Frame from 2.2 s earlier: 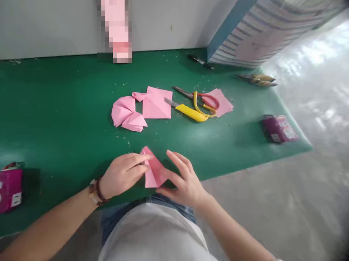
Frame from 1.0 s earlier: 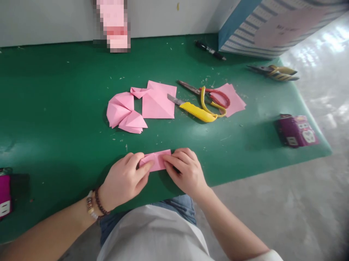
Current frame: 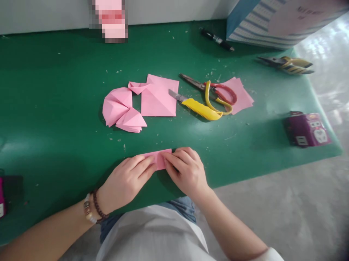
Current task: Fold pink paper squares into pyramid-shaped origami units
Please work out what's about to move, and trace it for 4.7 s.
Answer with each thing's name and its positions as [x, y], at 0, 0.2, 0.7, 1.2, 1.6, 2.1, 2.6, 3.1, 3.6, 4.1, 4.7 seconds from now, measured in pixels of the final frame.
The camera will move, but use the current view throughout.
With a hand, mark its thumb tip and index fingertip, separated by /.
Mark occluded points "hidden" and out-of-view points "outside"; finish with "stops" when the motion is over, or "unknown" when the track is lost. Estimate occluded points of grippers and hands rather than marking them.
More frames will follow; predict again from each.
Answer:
pink origami paper square: [156, 159] [156, 160] [159, 161] [159, 161] [157, 162] [157, 162] [159, 161] [156, 162] [159, 171] [158, 164] [159, 167]
left hand: [147, 172]/[159, 164] [147, 171]/[159, 164] [147, 171]/[157, 166] [147, 171]/[157, 165] [148, 170]/[158, 165] [141, 168]/[157, 166] [142, 166]/[157, 165] [146, 170]/[155, 167] [141, 171]/[151, 169] [141, 175]/[149, 173] [147, 180]/[156, 174]
right hand: [167, 158]/[162, 155] [168, 158]/[161, 155] [172, 184]/[171, 183] [153, 209]/[152, 195] [173, 189]/[176, 183] [175, 168]/[174, 168] [143, 173]/[144, 179] [174, 160]/[174, 157] [171, 181]/[166, 186] [173, 173]/[167, 176] [176, 181]/[165, 179]

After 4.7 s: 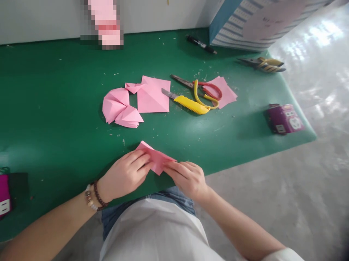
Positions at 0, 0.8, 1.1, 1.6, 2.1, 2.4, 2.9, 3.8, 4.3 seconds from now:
pink origami paper square: [156, 157] [155, 149] [156, 147] stops
left hand: [146, 169]/[153, 164] [143, 166]/[155, 160] [146, 165]/[158, 159] [146, 166]/[157, 157] [148, 166]/[155, 159] [148, 167]/[158, 157] [149, 168]/[157, 159] stops
right hand: [172, 169]/[162, 169] [164, 159]/[160, 160] [164, 158]/[159, 157] [165, 157]/[159, 156] [165, 157]/[159, 155] [165, 156]/[158, 154] [165, 181]/[158, 176] [171, 161]/[164, 155] [167, 157]/[160, 153]

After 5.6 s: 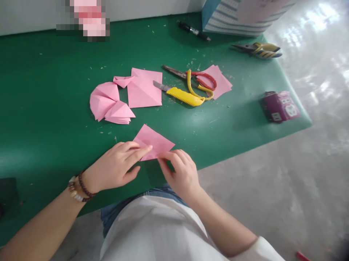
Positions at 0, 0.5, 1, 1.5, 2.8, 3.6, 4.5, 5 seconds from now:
left hand: [137, 163]/[151, 150] [134, 161]/[149, 146] [141, 157]/[149, 150] [142, 159]/[150, 153] [140, 173]/[146, 163] [143, 176]/[152, 161] [144, 178]/[150, 163] [144, 180]/[148, 164]
right hand: [162, 158]/[160, 158] [149, 157]/[149, 162] [157, 156]/[158, 158] [155, 155]/[158, 162] [156, 153]/[153, 151] [154, 152]/[151, 152] [153, 150]/[150, 150] [161, 181]/[160, 175]

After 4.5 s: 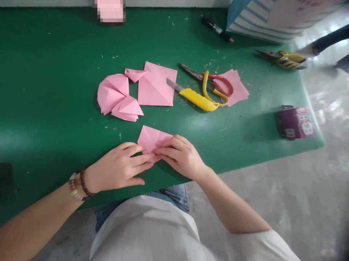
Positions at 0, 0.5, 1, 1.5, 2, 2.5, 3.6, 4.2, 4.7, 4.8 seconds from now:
left hand: [145, 179]/[154, 164] [145, 182]/[151, 165] [145, 180]/[153, 165] [144, 182]/[154, 165] [144, 187]/[156, 153] [143, 182]/[151, 166] [144, 181]/[151, 161] [144, 180]/[155, 161] stops
right hand: [158, 152]/[155, 151] [164, 185]/[163, 180] [167, 178]/[170, 172] [182, 160]/[184, 157] [155, 163]/[154, 166] [185, 146]/[173, 142] [158, 150]/[153, 149] [158, 147]/[154, 145] stops

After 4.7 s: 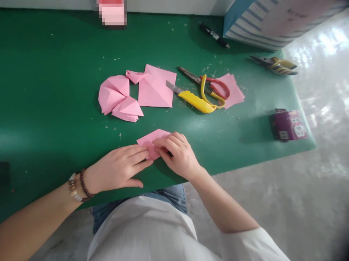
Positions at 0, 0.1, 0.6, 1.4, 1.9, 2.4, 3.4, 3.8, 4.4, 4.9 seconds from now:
pink origami paper square: [153, 143] [153, 143] [156, 144] [156, 144] [157, 145] [157, 143] [155, 150] [153, 147] stops
left hand: [142, 181]/[154, 162] [142, 181]/[155, 161] [144, 182]/[155, 161] [143, 181]/[153, 162] [144, 185]/[156, 154] [145, 187]/[155, 155] [144, 180]/[148, 159] [142, 181]/[149, 162] [142, 179]/[156, 159] [142, 181]/[154, 161]
right hand: [158, 146]/[153, 145] [158, 146]/[153, 145] [172, 155]/[166, 152] [173, 170]/[177, 166] [163, 154]/[163, 157] [151, 162]/[152, 167] [169, 163]/[162, 163] [163, 155]/[158, 152] [159, 149]/[158, 150] [160, 147]/[158, 149]

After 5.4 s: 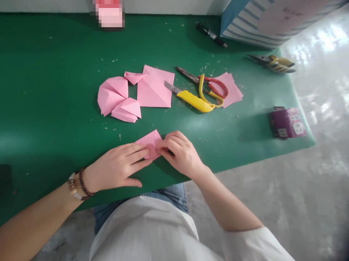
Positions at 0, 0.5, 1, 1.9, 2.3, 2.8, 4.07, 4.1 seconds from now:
pink origami paper square: [151, 145] [151, 144] [153, 146] [153, 146] [153, 146] [152, 146] [138, 147] [139, 147]
left hand: [141, 181]/[156, 160] [143, 183]/[156, 159] [142, 182]/[151, 164] [141, 182]/[151, 164] [141, 181]/[152, 164] [141, 181]/[152, 164] [136, 137]/[133, 128] [134, 137]/[132, 131]
right hand: [159, 147]/[157, 150] [159, 148]/[156, 150] [164, 178]/[165, 174] [176, 169]/[183, 164] [170, 172]/[175, 169] [172, 168]/[173, 167] [159, 133]/[148, 137] [159, 134]/[147, 141]

